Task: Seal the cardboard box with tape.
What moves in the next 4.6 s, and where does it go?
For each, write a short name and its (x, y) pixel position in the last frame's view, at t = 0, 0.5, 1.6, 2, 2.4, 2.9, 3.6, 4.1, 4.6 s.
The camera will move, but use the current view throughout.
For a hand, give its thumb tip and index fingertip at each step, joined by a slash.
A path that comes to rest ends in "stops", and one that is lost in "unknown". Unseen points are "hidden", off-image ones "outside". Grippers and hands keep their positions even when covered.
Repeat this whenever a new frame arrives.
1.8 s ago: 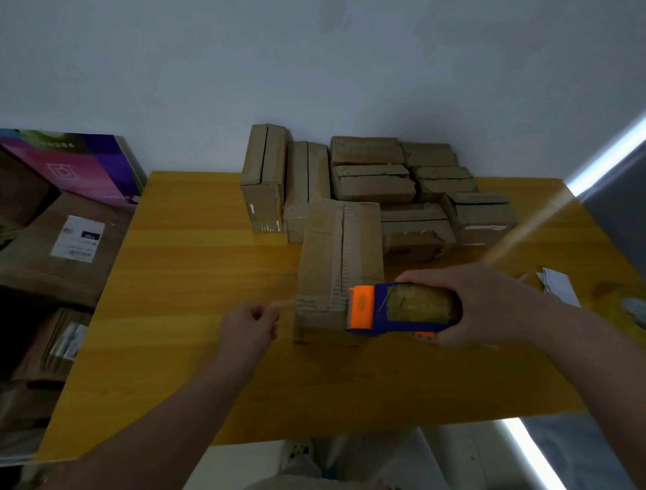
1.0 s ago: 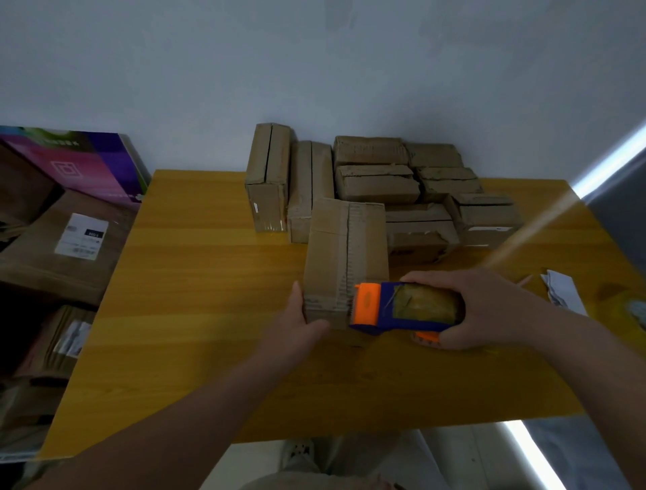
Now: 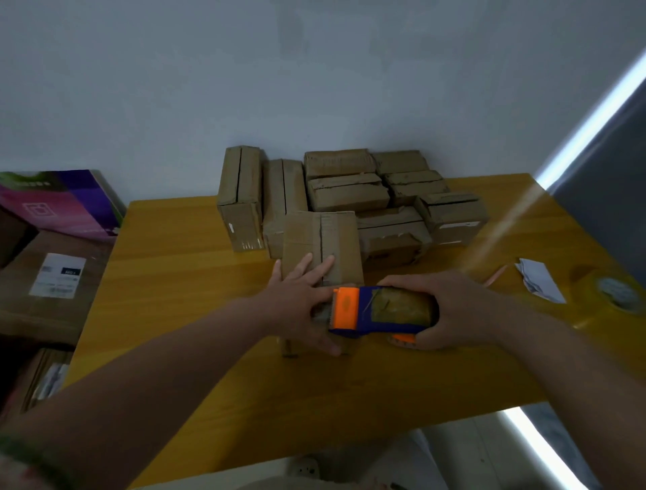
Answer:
large cardboard box: (323, 275) (326, 272) (326, 279) (326, 283) (336, 282) (344, 283) (357, 304) (398, 359) (402, 369)
blue and orange tape dispenser: (392, 311) (409, 310) (435, 337) (453, 344) (428, 281) (437, 327) stops
left hand: (335, 352)/(353, 285) (336, 353)/(353, 281) (340, 309)/(348, 272) (341, 309)/(348, 271) (350, 305)/(354, 270) (337, 273)/(297, 237) (314, 269)/(314, 257) (398, 317)/(372, 282) (412, 349)/(418, 331)
right hand: (396, 344)/(373, 283) (423, 343)/(392, 277) (424, 326)/(396, 302) (426, 339)/(415, 308) (425, 295)/(435, 259) (380, 242)/(373, 236) (383, 267)/(370, 257) (425, 337)/(413, 319) (420, 345)/(408, 320)

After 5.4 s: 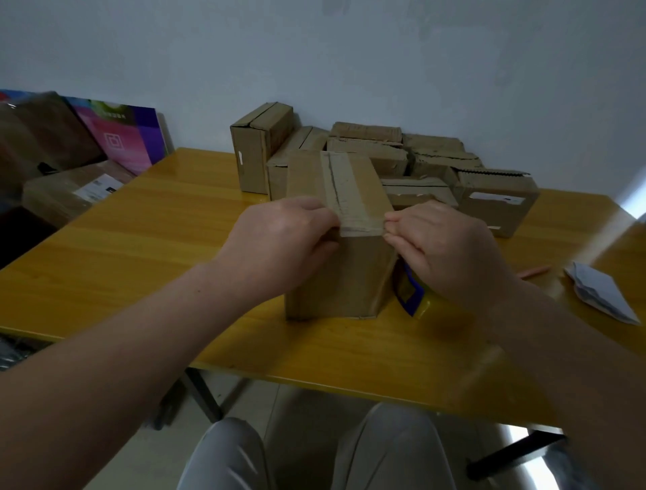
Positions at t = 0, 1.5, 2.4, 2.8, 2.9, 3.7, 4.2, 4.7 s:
large cardboard box: (340, 236) (328, 233) (340, 233) (340, 234) (340, 234) (320, 247) (317, 259) (344, 282)
blue and orange tape dispenser: (414, 289) (414, 289) (414, 289) (414, 289) (414, 289) (414, 289) (424, 262) (497, 251)
left hand: (336, 239)/(339, 223) (317, 249)/(314, 219) (361, 297)/(404, 225) (357, 293)/(404, 233) (360, 289)/(404, 231) (390, 200)/(341, 165) (357, 267)/(348, 183) (357, 285)/(383, 194)
right hand: (389, 234)/(389, 228) (319, 232)/(333, 237) (393, 181)/(372, 204) (396, 166)/(372, 206) (397, 163)/(372, 203) (404, 170)/(380, 185) (411, 278)/(427, 250) (500, 192)/(505, 199)

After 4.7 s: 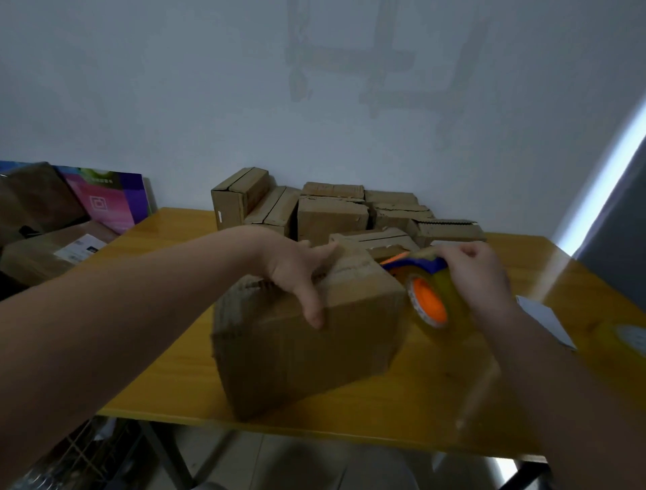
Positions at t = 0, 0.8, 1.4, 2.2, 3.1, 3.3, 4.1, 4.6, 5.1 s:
large cardboard box: (308, 325) (326, 289) (297, 280) stops
blue and orange tape dispenser: (432, 291) (427, 277) (404, 230) (366, 225) (399, 252) (394, 256) (384, 276) (381, 281) (382, 283)
left hand: (319, 327)/(341, 247) (273, 236)/(310, 216) (282, 289)/(331, 262) (296, 202)/(300, 203) (227, 253)/(229, 255) (231, 268)/(229, 272) (243, 286)/(241, 292) (290, 295)/(281, 230) (315, 310)/(306, 239)
right hand: (435, 242)/(441, 247) (434, 230)/(436, 234) (432, 182)/(425, 176) (345, 198)/(356, 172) (393, 248)/(365, 190) (395, 255)/(355, 205) (383, 273)/(350, 223) (388, 279)/(358, 227) (389, 283)/(365, 228)

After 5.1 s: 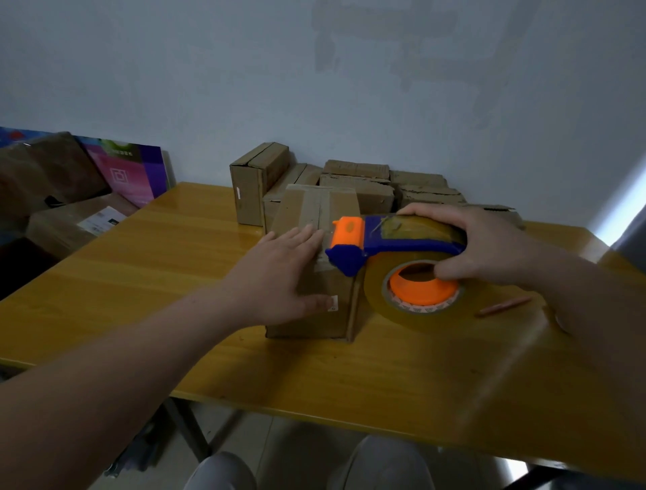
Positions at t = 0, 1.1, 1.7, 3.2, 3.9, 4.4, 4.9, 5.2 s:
large cardboard box: (314, 265) (297, 259) (302, 261) (298, 262) (298, 260) (297, 259) (308, 257) (306, 262)
blue and orange tape dispenser: (416, 272) (428, 304) (487, 324) (392, 349) (387, 342) stops
left hand: (337, 296)/(330, 220) (343, 306)/(356, 231) (337, 306)/(353, 232) (327, 281)/(367, 245) (327, 263)/(333, 260) (321, 274)/(333, 254) (300, 254)/(309, 247) (311, 257)/(314, 254)
right hand: (419, 271)/(397, 210) (419, 306)/(397, 238) (468, 325)/(441, 257) (366, 379)/(353, 314) (324, 277)/(324, 251) (320, 272)/(327, 257) (345, 252)/(355, 260) (307, 264)/(313, 255)

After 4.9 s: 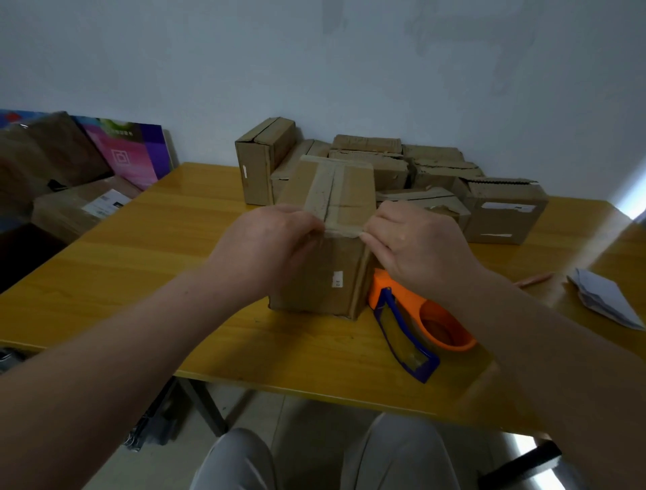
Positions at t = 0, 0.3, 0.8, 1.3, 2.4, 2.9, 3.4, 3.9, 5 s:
left hand: (318, 233)/(326, 225) (329, 236)/(331, 232) (267, 254)/(307, 210) (291, 261)/(312, 210) (346, 245)/(354, 201) (350, 278)/(385, 223) (348, 286)/(384, 235) (350, 227)/(345, 171) (235, 151)/(277, 191)
right hand: (365, 229)/(374, 238) (325, 243)/(330, 234) (326, 237)/(336, 237) (323, 237)/(334, 239) (370, 206)/(355, 207) (382, 191)/(359, 203) (382, 190)/(357, 211) (386, 189)/(357, 211) (266, 243)/(335, 199)

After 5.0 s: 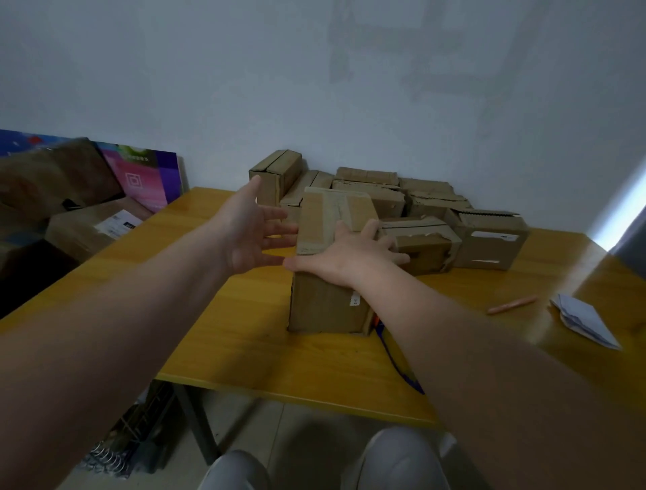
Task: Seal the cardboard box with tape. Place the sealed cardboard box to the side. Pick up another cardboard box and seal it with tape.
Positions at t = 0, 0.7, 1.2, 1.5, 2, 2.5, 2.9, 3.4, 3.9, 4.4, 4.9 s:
large cardboard box: (334, 261) (561, 178) (584, 227) (581, 228) (588, 225) stops
blue and orange tape dispenser: (422, 337) (422, 337) (422, 337) (422, 337) (422, 337) (422, 337) (422, 337) (423, 316) (494, 274) (448, 253) (442, 256)
small cardboard box with white label strips: (487, 238) (487, 238) (495, 231) (491, 236) (510, 241) (513, 217) (407, 252) (365, 266) (367, 278) (403, 312) (407, 302)
left hand: (261, 181)/(293, 215) (430, 175)/(428, 186) (498, 217)/(484, 192) (497, 237)/(485, 208) (504, 249)/(507, 211) (506, 224)/(501, 173) (396, 249)/(388, 199) (347, 270)/(337, 216) (353, 278)/(356, 229) (392, 322)/(397, 264) (351, 223)/(364, 240)
right hand: (284, 260)/(343, 224) (531, 174)/(584, 149) (555, 224)/(591, 211) (564, 217)/(586, 205) (576, 222)/(588, 204) (565, 193)/(543, 185) (419, 291)/(432, 290) (427, 298)/(427, 285) (509, 239)/(509, 235) (468, 259)/(458, 202) (455, 260)/(448, 206)

